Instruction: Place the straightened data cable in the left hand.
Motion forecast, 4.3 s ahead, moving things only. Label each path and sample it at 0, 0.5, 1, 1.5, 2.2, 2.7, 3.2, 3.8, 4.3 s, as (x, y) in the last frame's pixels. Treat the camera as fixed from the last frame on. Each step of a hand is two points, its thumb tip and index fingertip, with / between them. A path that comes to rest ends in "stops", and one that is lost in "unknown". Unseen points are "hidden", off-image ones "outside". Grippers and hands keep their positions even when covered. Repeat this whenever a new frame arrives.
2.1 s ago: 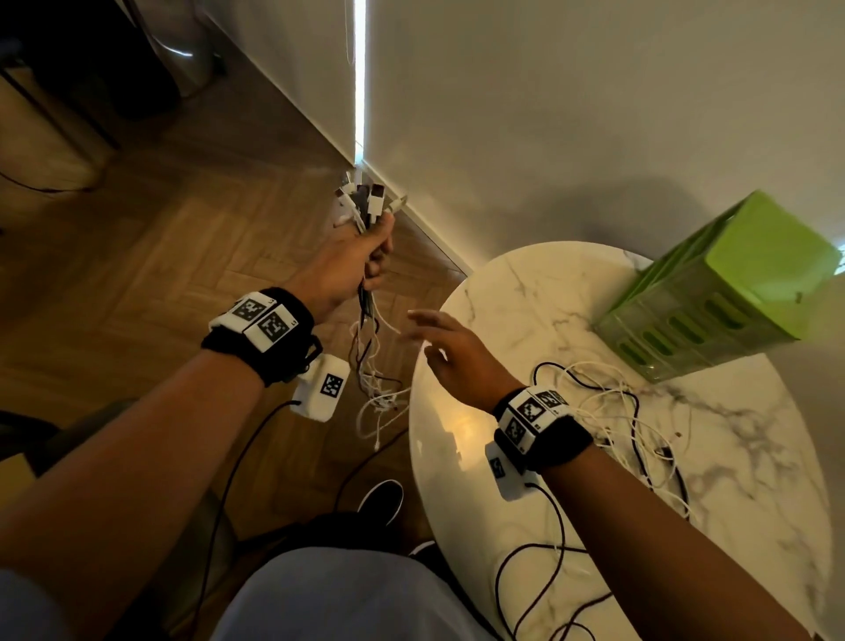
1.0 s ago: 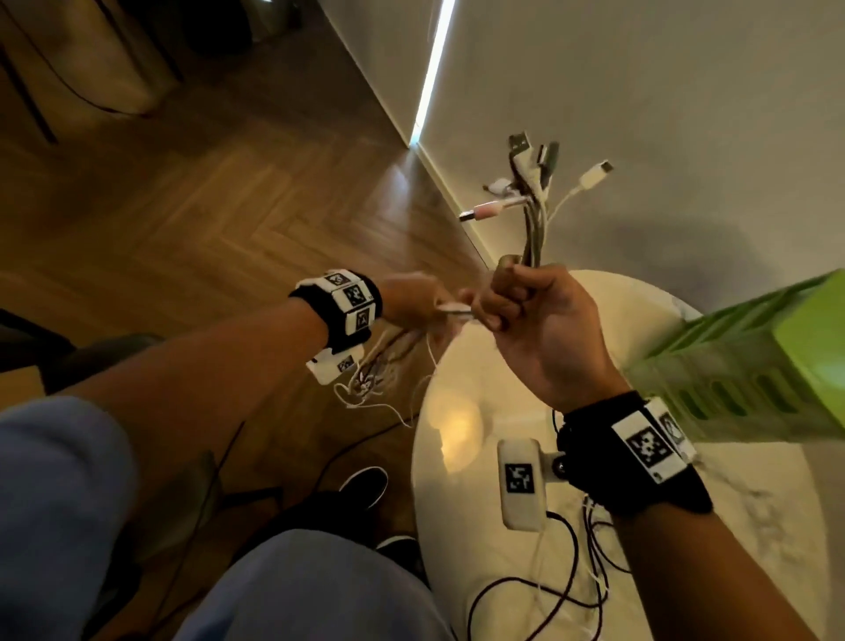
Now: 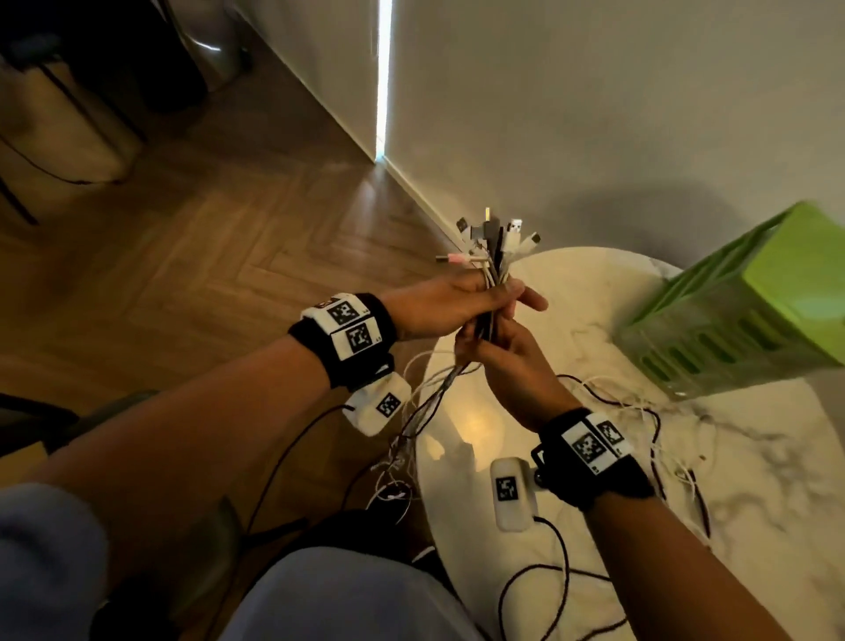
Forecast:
bundle of data cables: (486, 311) (506, 307) (615, 350) (643, 367) (637, 368) (639, 388) (646, 393) (668, 409) (670, 435)
white data cable: (634, 423) (634, 423) (634, 461) (633, 460) (678, 471) (638, 474) (642, 474) (671, 491) (712, 515)
left hand: (515, 281)/(518, 318) (556, 271)/(545, 301) (644, 347)/(627, 366) (661, 369)/(653, 385) (653, 368)/(644, 385) (656, 391)/(644, 408) (660, 398)/(646, 418) (687, 416)/(667, 436) (690, 457)/(691, 467)
right hand: (459, 349)/(464, 341) (435, 377)/(448, 384) (605, 465)/(603, 459) (628, 458)/(625, 460) (622, 446)/(612, 435) (684, 495)/(678, 510) (689, 459)/(682, 465) (689, 507)/(683, 495) (696, 497)/(667, 469)

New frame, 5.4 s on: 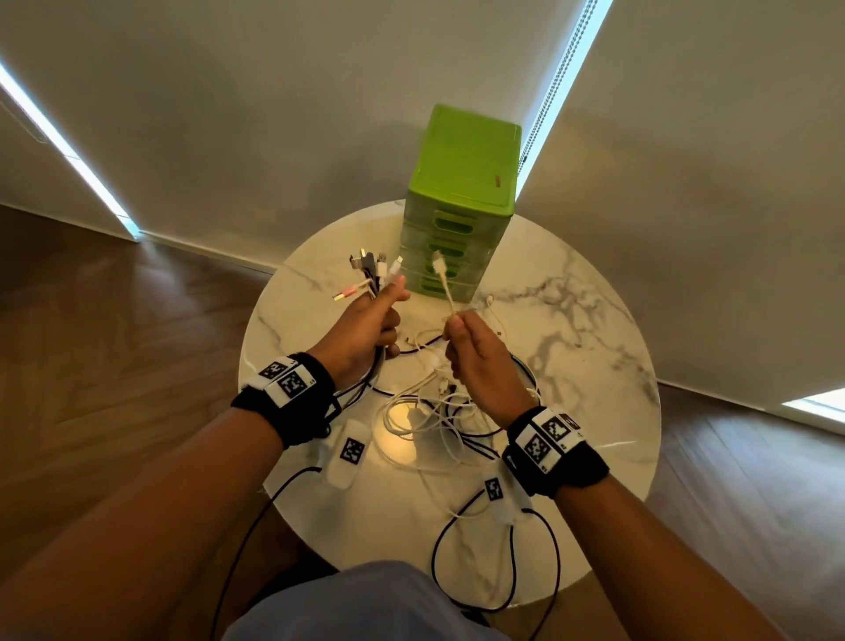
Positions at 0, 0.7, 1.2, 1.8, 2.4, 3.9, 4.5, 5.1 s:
bundle of data cables: (375, 304) (346, 281) (376, 296) (319, 249) (382, 296) (374, 291) (279, 258) (69, 356)
white data cable: (446, 363) (412, 373) (442, 348) (416, 367) (433, 329) (420, 340) (350, 285) (192, 350)
left hand: (403, 278)/(413, 296) (355, 250)/(379, 274) (393, 276)/(418, 325) (334, 208)/(342, 244) (400, 285)/(414, 320) (410, 292)/(417, 283) (322, 251)/(326, 260) (79, 304)/(106, 323)
right hand: (450, 322)/(444, 343) (423, 374)/(428, 409) (445, 305)/(441, 340) (427, 372)/(432, 406) (411, 293)/(400, 312) (408, 335)/(408, 358) (415, 335)/(414, 313) (250, 358)/(243, 366)

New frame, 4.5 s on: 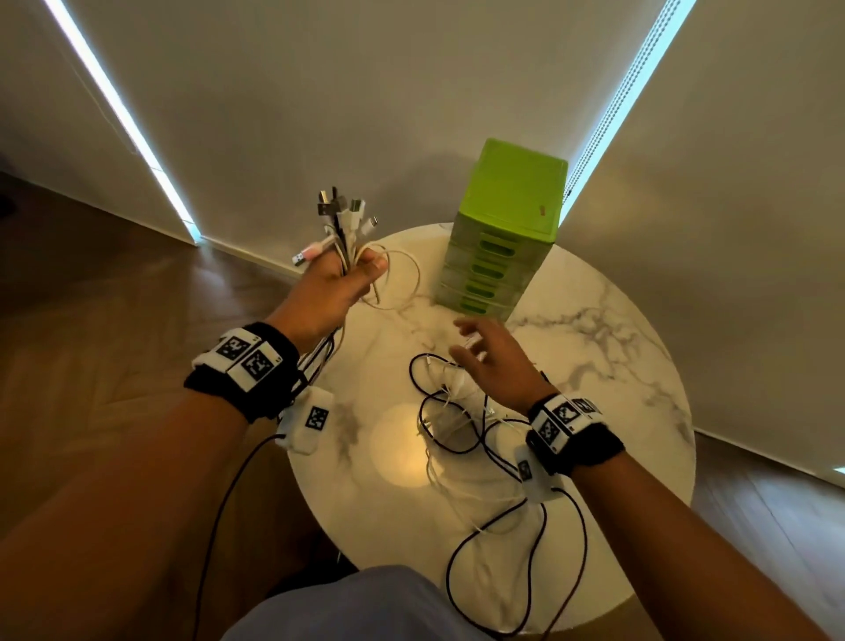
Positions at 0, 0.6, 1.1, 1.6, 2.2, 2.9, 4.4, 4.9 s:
bundle of data cables: (343, 262) (162, 329) (135, 381) (113, 375) (145, 368) (164, 345) (265, 295) (317, 329)
white data cable: (403, 291) (257, 337) (170, 401) (202, 388) (179, 349) hidden hidden hidden
left hand: (382, 258)/(383, 267) (177, 286)/(194, 304) (151, 345)/(177, 352) (111, 330)/(137, 347) (156, 330)/(173, 353) (172, 314)/(208, 323) (252, 419)/(269, 385) (323, 312)/(352, 323)
right hand: (454, 345)/(455, 325) (302, 352)/(295, 358) (289, 405)/(272, 379) (242, 386)/(226, 392) (196, 339)/(187, 335) (161, 372)/(144, 346) (233, 310)/(241, 312) (279, 392)/(283, 372)

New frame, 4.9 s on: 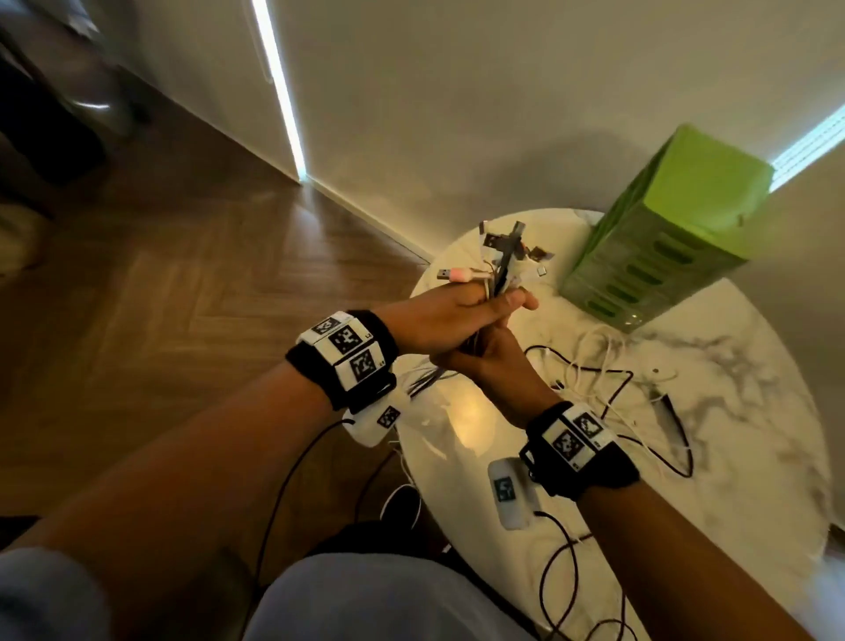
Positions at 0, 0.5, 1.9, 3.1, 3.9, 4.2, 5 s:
bundle of data cables: (491, 304) (509, 311) (598, 375) (573, 364) (583, 322) (538, 258) (586, 282)
white data cable: (601, 370) (601, 370) (630, 376) (639, 370) (592, 401) (581, 403) (599, 372)
left hand: (514, 290)/(533, 306) (548, 292)/(529, 324) (623, 370)/(606, 395) (601, 377)/(590, 385) (605, 311)/(607, 334) (556, 217)/(559, 252) (605, 255)/(607, 295)
right hand: (436, 358)/(439, 338) (454, 381)/(463, 375) (627, 414)/(627, 418) (642, 387)/(650, 380) (575, 404)/(578, 431) (585, 440)/(579, 468) (599, 379)/(582, 415)

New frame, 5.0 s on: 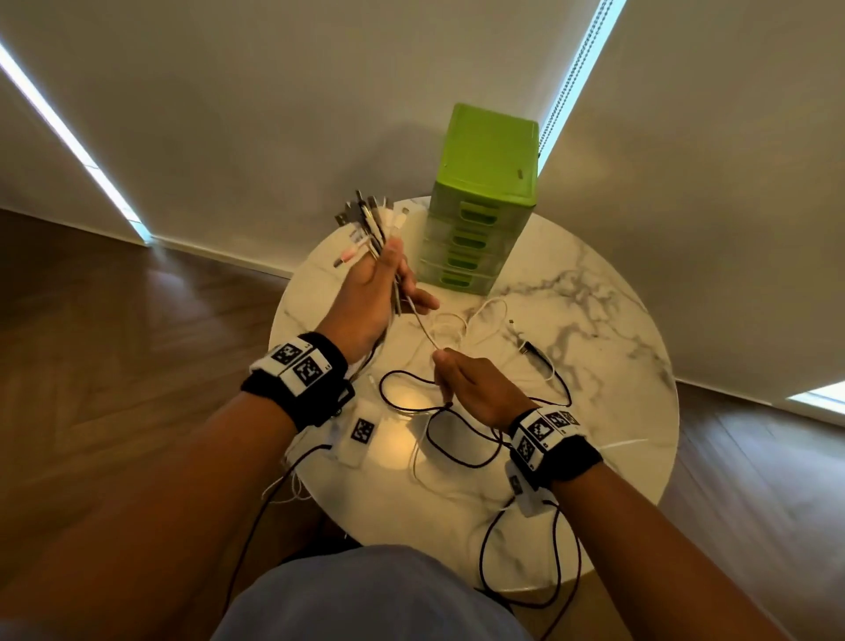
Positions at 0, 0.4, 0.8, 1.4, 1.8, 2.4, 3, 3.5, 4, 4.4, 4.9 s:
bundle of data cables: (384, 268) (336, 217) (417, 288) (328, 256) (306, 274) (157, 351) (105, 364) (104, 367) (176, 346) (170, 349) (224, 330)
white data cable: (438, 344) (461, 296) (449, 324) (446, 307) (402, 320) (220, 398) (141, 433) (164, 361) hidden hidden hidden
left hand: (392, 239)/(406, 274) (349, 180)/(356, 217) (447, 277)/(442, 312) (360, 232)/(359, 247) (337, 252)/(338, 267) (195, 316)/(199, 323) (104, 305)/(147, 334) (85, 310)/(125, 337) (187, 323)/(219, 338) (209, 300)/(200, 312) (285, 419)/(287, 409)
right hand: (437, 350)/(439, 387) (491, 340)/(499, 373) (436, 310)/(437, 336) (472, 322)/(471, 335) (405, 299)/(397, 300) (231, 445)/(240, 418) (281, 391)/(277, 358) (188, 347)/(181, 348) (177, 391)/(161, 373) (180, 386)/(194, 393) (198, 347)/(225, 356)

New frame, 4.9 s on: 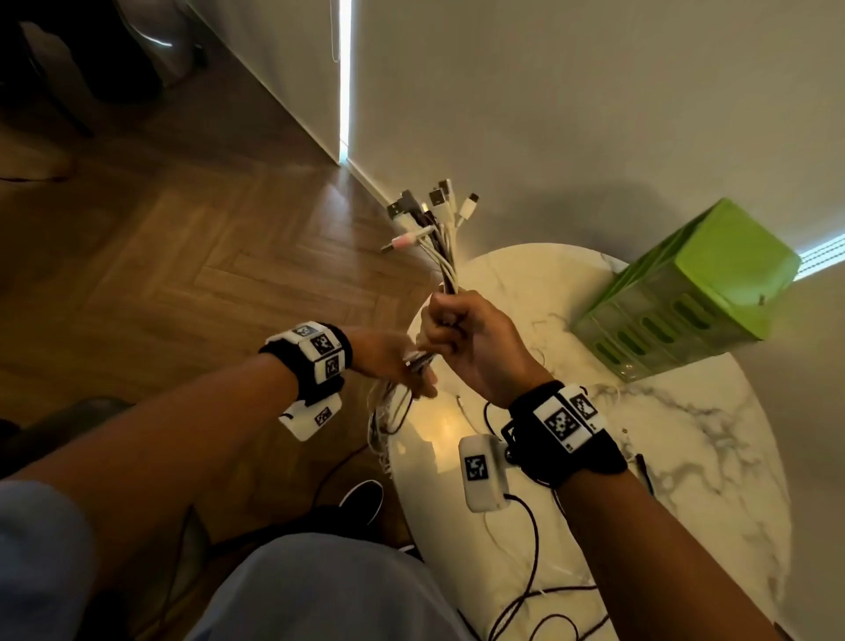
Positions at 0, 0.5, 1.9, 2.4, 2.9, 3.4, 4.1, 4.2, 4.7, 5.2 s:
bundle of data cables: (444, 291) (485, 286) (607, 355) (628, 383) (663, 406) (674, 381) (667, 372) (667, 382) (670, 333) (659, 269)
thin white data cable: hidden hidden (595, 414) (621, 451) (691, 409) (655, 427) (685, 410) (690, 404) (639, 415) (671, 409)
left hand: (432, 388)/(429, 378) (434, 368)/(414, 377) (636, 348)/(621, 365) (651, 384)/(634, 395) (713, 408)/(692, 429) (712, 358)/(681, 403) (712, 376)/(672, 413) (709, 384)/(688, 428) (704, 310)/(694, 353) (708, 243)/(688, 284)
right hand: (438, 298)/(455, 319) (478, 277)/(481, 305) (571, 397)/(583, 402) (631, 456)/(625, 455) (692, 425)/(686, 413) (650, 441)/(638, 457) (701, 422)/(679, 453) (712, 414)/(686, 437) (649, 433)/(613, 461) (669, 441)/(646, 483)

